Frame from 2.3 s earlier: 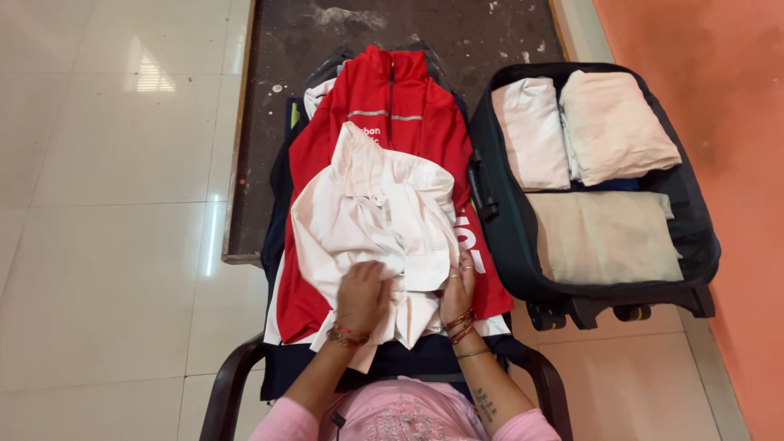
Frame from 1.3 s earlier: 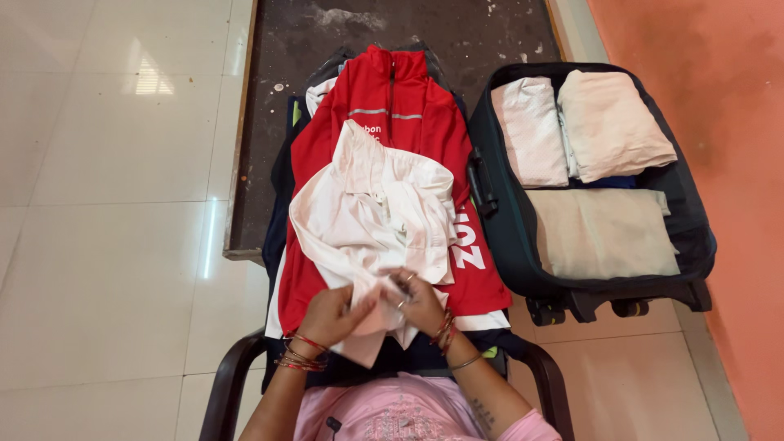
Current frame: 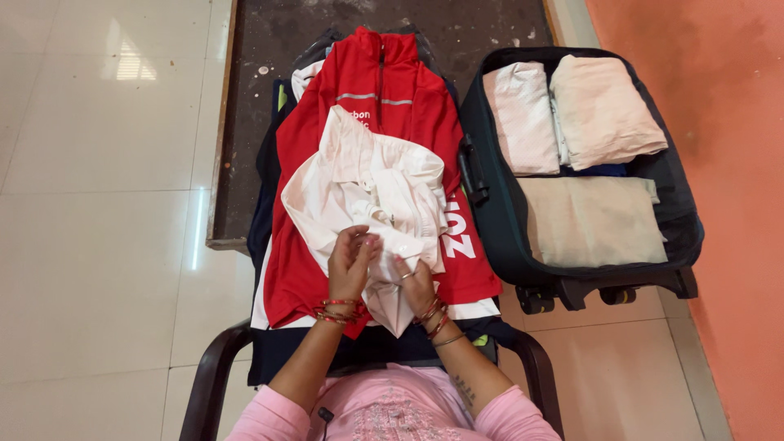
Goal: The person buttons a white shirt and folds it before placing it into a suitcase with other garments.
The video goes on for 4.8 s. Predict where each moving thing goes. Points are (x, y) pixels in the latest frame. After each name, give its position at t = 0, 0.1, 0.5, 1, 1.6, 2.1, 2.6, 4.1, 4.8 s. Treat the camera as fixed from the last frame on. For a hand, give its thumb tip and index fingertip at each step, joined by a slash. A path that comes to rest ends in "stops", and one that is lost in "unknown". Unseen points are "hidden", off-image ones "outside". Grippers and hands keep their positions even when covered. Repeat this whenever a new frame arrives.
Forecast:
white button-up shirt: (370, 211) (370, 210) (369, 210) (369, 208) (370, 206) (369, 209) (369, 207) (363, 217) (346, 170)
left hand: (371, 239)/(368, 228) (379, 250)/(374, 245) (373, 266)/(364, 251) (368, 262)/(363, 267) (373, 273)/(369, 265) (386, 277)/(375, 268) (377, 270)/(377, 269) (325, 238)/(300, 221) (286, 139)/(265, 120)
right hand: (397, 255)/(388, 249) (411, 254)/(395, 250) (386, 271)/(373, 269) (387, 269)/(385, 246) (386, 268)/(405, 233) (389, 267)/(404, 231) (386, 267)/(396, 237) (363, 206)/(376, 170) (398, 117)/(397, 113)

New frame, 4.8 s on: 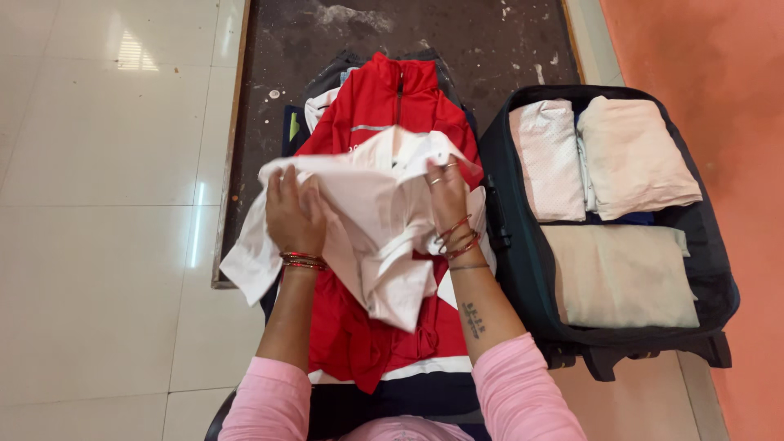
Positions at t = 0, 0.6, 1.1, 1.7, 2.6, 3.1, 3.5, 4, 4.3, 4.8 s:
white button-up shirt: (374, 218) (392, 231) (402, 245) (391, 260) (395, 253) stops
left hand: (313, 187)/(291, 167) (388, 294)/(384, 286) (375, 321)/(361, 319) (331, 313)/(336, 307) (401, 246)/(392, 220) (383, 238)/(374, 228) (383, 237)/(378, 234) (382, 234)/(380, 234) (383, 239)/(381, 238) (383, 236)/(385, 224)
right hand: (432, 163)/(428, 155) (410, 260)/(421, 246) (475, 265)/(471, 262) (473, 270)/(485, 252) (407, 308)/(406, 285) (400, 247)/(402, 233) (384, 230)/(388, 230) (390, 232)/(390, 234) stops

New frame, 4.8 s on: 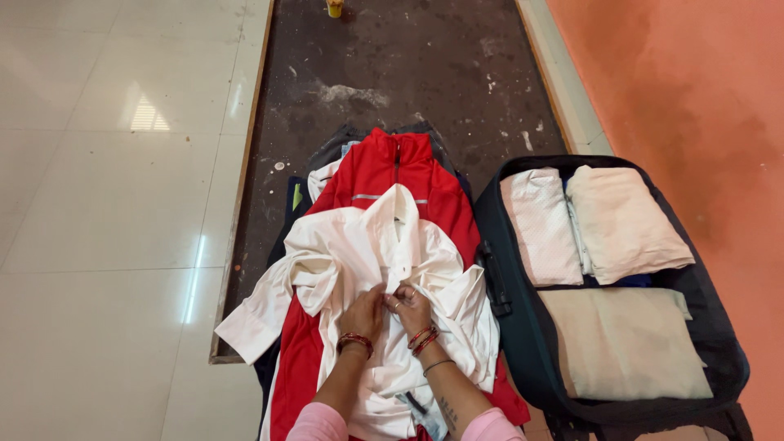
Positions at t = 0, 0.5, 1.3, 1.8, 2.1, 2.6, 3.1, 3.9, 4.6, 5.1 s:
white button-up shirt: (388, 309) (384, 309) (385, 302) (389, 255) (388, 271) (389, 278) (403, 293) (403, 299) (395, 318) (391, 308)
left hand: (380, 297)/(381, 285) (374, 293)/(373, 291) (346, 236)/(331, 229) (392, 291)/(364, 250) (351, 344)/(332, 322) (329, 327)/(329, 323) (317, 366)/(293, 344) (308, 346)/(321, 346) (373, 330)/(361, 301) (401, 344)/(389, 311)
right hand: (388, 295)/(390, 295) (388, 294)/(391, 295) (421, 233)/(429, 235) (387, 266)/(416, 231) (398, 328)/(420, 284) (429, 371)/(418, 355) (524, 354)/(503, 346) (513, 345)/(500, 322) (424, 325)/(430, 303) (386, 291)/(391, 276)

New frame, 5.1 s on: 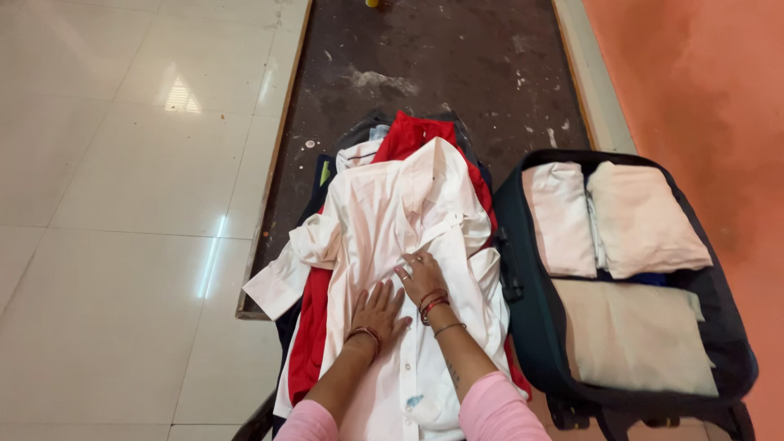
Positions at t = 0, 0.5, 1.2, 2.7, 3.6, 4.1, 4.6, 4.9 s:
left hand: (409, 318)/(400, 287) (398, 277)/(408, 258) (408, 264)/(404, 263) (390, 296)/(397, 271) (399, 297)/(397, 295) (395, 295)/(395, 293) (395, 311)/(405, 300) (407, 342)/(409, 331)
right hand: (399, 269)/(405, 255) (415, 265)/(423, 255) (415, 265)/(425, 256) (398, 294)/(406, 286) (405, 293)/(407, 280) (404, 295)/(407, 285) (424, 292)/(430, 281) (413, 319)/(420, 306)

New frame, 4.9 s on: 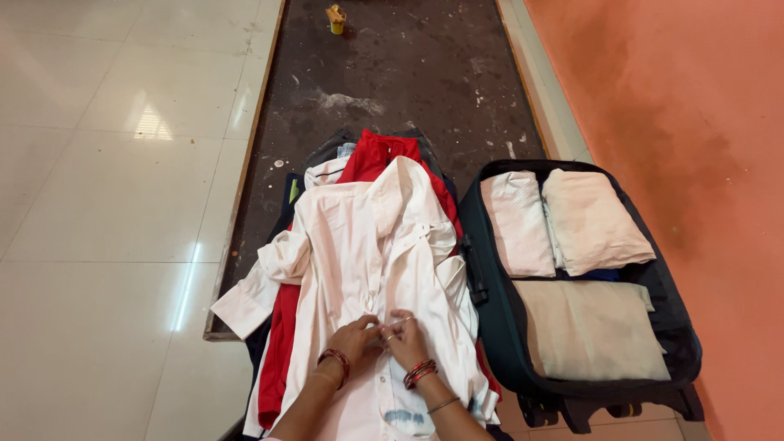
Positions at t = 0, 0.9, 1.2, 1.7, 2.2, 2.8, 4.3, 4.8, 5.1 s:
left hand: (378, 348)/(380, 337) (381, 347)/(377, 345) (377, 348)/(376, 346) (375, 341)/(368, 340) (464, 386)/(461, 374) (450, 416)/(447, 397) (380, 387)/(378, 381) (357, 367)/(358, 363) (373, 411)/(364, 393)
right hand: (385, 326)/(392, 314) (387, 336)/(391, 325) (384, 340)/(387, 328) (397, 331)/(406, 319) (390, 331)/(397, 323) (391, 331)/(395, 323) (388, 378)/(388, 364) (406, 361)/(411, 347) (399, 407)/(408, 402)

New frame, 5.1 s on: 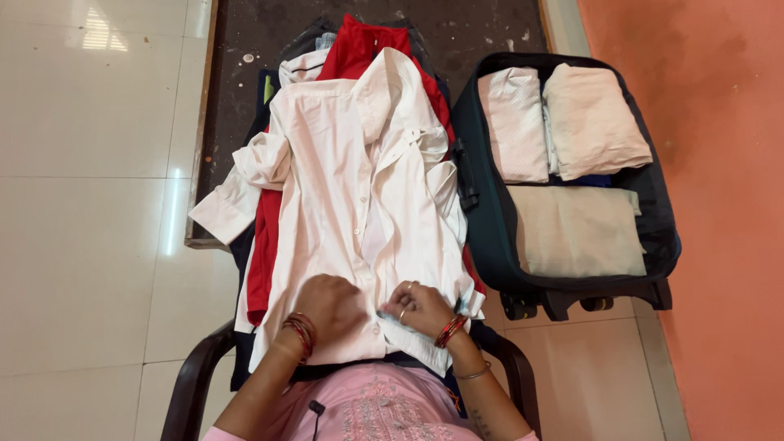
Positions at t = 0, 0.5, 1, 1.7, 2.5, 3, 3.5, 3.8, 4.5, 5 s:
white button-up shirt: (361, 213) (360, 219) (363, 220) (361, 221) (364, 202) (360, 192) (357, 184) (363, 145) (357, 158) (353, 179)
left hand: (362, 313)/(353, 299) (367, 342)/(359, 330) (377, 333)/(370, 331) (376, 318)/(365, 314) (364, 134)/(358, 120) (336, 116)/(321, 89) (328, 79)/(311, 77) (331, 39)/(309, 24) (364, 184)/(355, 148) (376, 253)/(344, 193)
right hand: (387, 311)/(396, 307) (375, 334)/(376, 317) (379, 318)/(375, 305) (385, 287)/(387, 269) (406, 129)/(438, 110) (391, 113)/(400, 100) (411, 91)/(413, 85) (426, 42)/(434, 28) (367, 170)/(374, 142) (374, 180)/(387, 170)

